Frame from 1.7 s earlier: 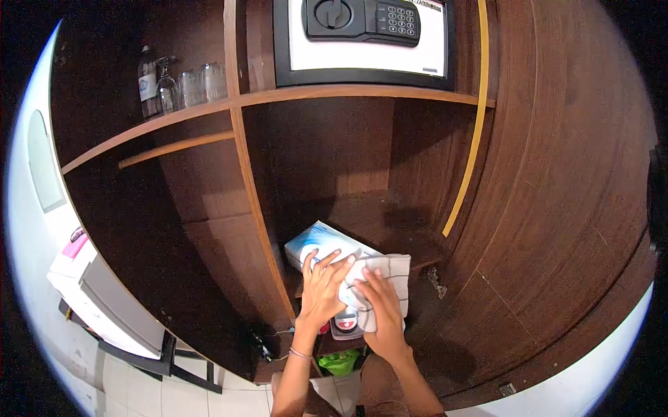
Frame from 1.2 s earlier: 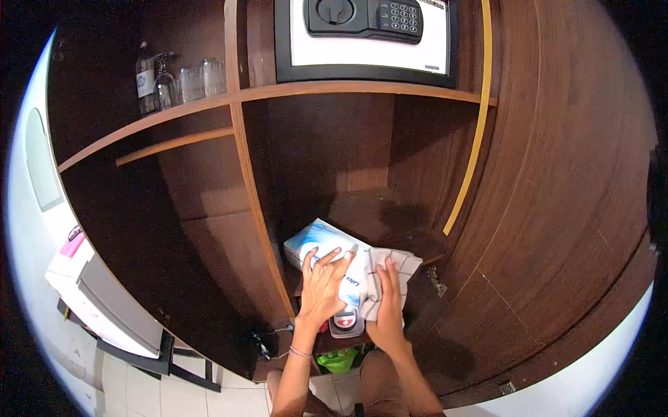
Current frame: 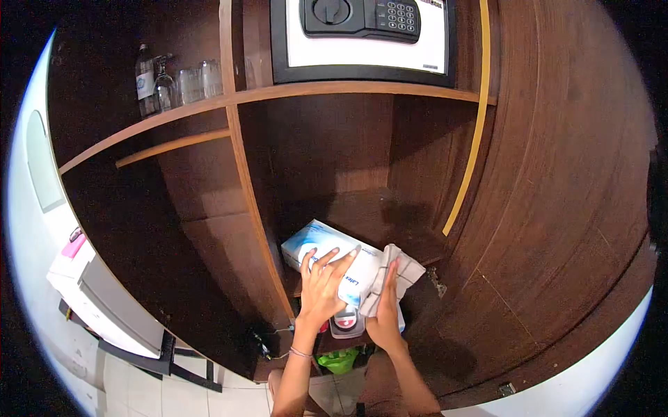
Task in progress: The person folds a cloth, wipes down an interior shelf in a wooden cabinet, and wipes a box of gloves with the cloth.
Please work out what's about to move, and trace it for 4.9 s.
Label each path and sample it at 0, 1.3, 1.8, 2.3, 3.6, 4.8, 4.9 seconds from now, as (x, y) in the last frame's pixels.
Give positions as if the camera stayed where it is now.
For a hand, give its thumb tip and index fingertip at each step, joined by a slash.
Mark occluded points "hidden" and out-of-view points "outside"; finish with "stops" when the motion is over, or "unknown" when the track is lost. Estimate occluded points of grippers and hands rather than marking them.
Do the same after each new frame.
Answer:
white and blue glove box: (332, 261) (334, 261) (332, 261) (336, 262) (365, 274) (364, 262) (359, 262)
beige checked cloth: (391, 278) (383, 288) (385, 282) (384, 291) (405, 283) (401, 284) (398, 286)
left hand: (356, 285)/(353, 253) (353, 285)/(355, 257) (349, 283)/(355, 264) (352, 285)/(356, 265) (363, 304)/(332, 268) (359, 302)/(354, 266) (356, 301)/(350, 265)
right hand: (369, 308)/(394, 262) (364, 321)/(387, 278) (366, 316)/(387, 270) (362, 323)/(381, 278) (385, 302)/(407, 268) (385, 296)/(403, 267) (384, 300)/(401, 268)

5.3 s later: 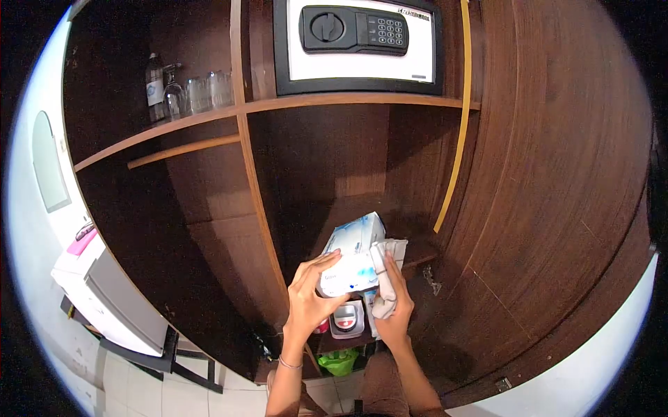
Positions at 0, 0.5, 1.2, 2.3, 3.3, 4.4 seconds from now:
beige checked cloth: (386, 274) (382, 271) (384, 273) (379, 276) (372, 272) (379, 280)
left hand: (347, 291)/(338, 258) (343, 291)/(330, 260) (348, 293)/(337, 262) (342, 293)/(326, 262) (334, 297)/(316, 266) (332, 308)/(343, 275)
right hand: (378, 292)/(386, 257) (375, 286)/(379, 253) (377, 293)/(380, 256) (373, 301)/(373, 258) (366, 297)/(363, 258) (353, 305)/(368, 275)

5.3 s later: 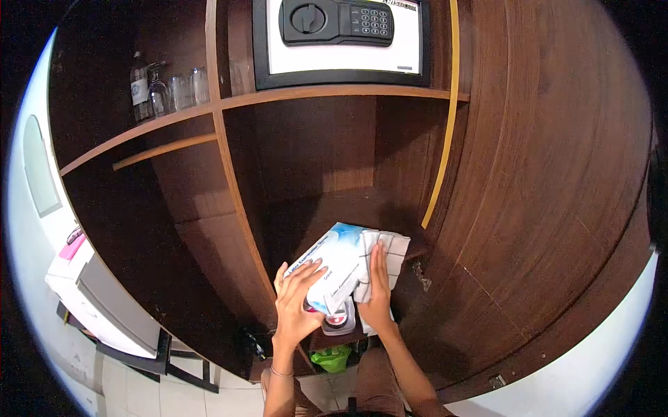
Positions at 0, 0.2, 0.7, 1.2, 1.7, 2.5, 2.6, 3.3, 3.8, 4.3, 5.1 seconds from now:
white and blue glove box: (332, 264) (335, 263) (331, 265) (337, 264) (336, 264) (361, 261) (365, 266) (362, 265) (337, 263) (330, 248) (328, 250)
beige checked cloth: (380, 262) (373, 275) (368, 257) (372, 274) (387, 247) (428, 271) (432, 274) (419, 278) (394, 278) (364, 281) (368, 277)
left hand: (319, 304)/(324, 270) (318, 299)/(316, 265) (322, 296)/(313, 263) (317, 296)/(312, 264) (323, 297)/(312, 264) (338, 291)/(327, 249) (340, 295)/(330, 253) (326, 275)/(339, 238) (358, 283)/(367, 245) (339, 261)/(324, 234) (338, 264)/(326, 240)
right hand: (358, 285)/(376, 247) (351, 297)/(368, 261) (344, 282)/(355, 242) (353, 295)/(367, 258) (371, 259)/(387, 227) (405, 276)/(430, 251) (406, 279)/(437, 246) (395, 286)/(422, 254) (370, 293)/(389, 264) (346, 301)/(344, 269) (350, 297)/(345, 260)

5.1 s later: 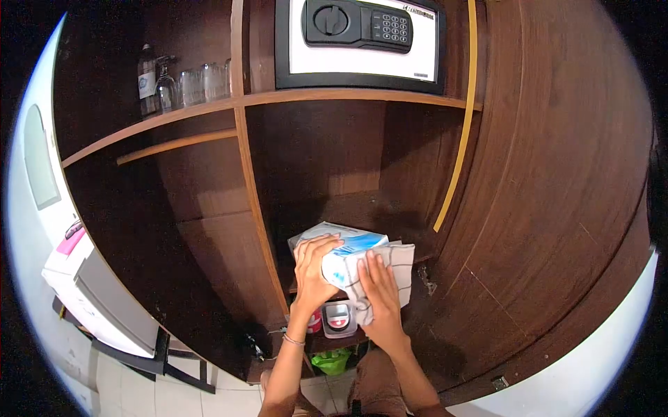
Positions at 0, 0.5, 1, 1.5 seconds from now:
beige checked cloth: (380, 279) (385, 292) (393, 274) (377, 284)
right hand: (361, 300)/(358, 262) (365, 310)/(368, 273) (377, 296)/(387, 251) (353, 306)/(358, 266)

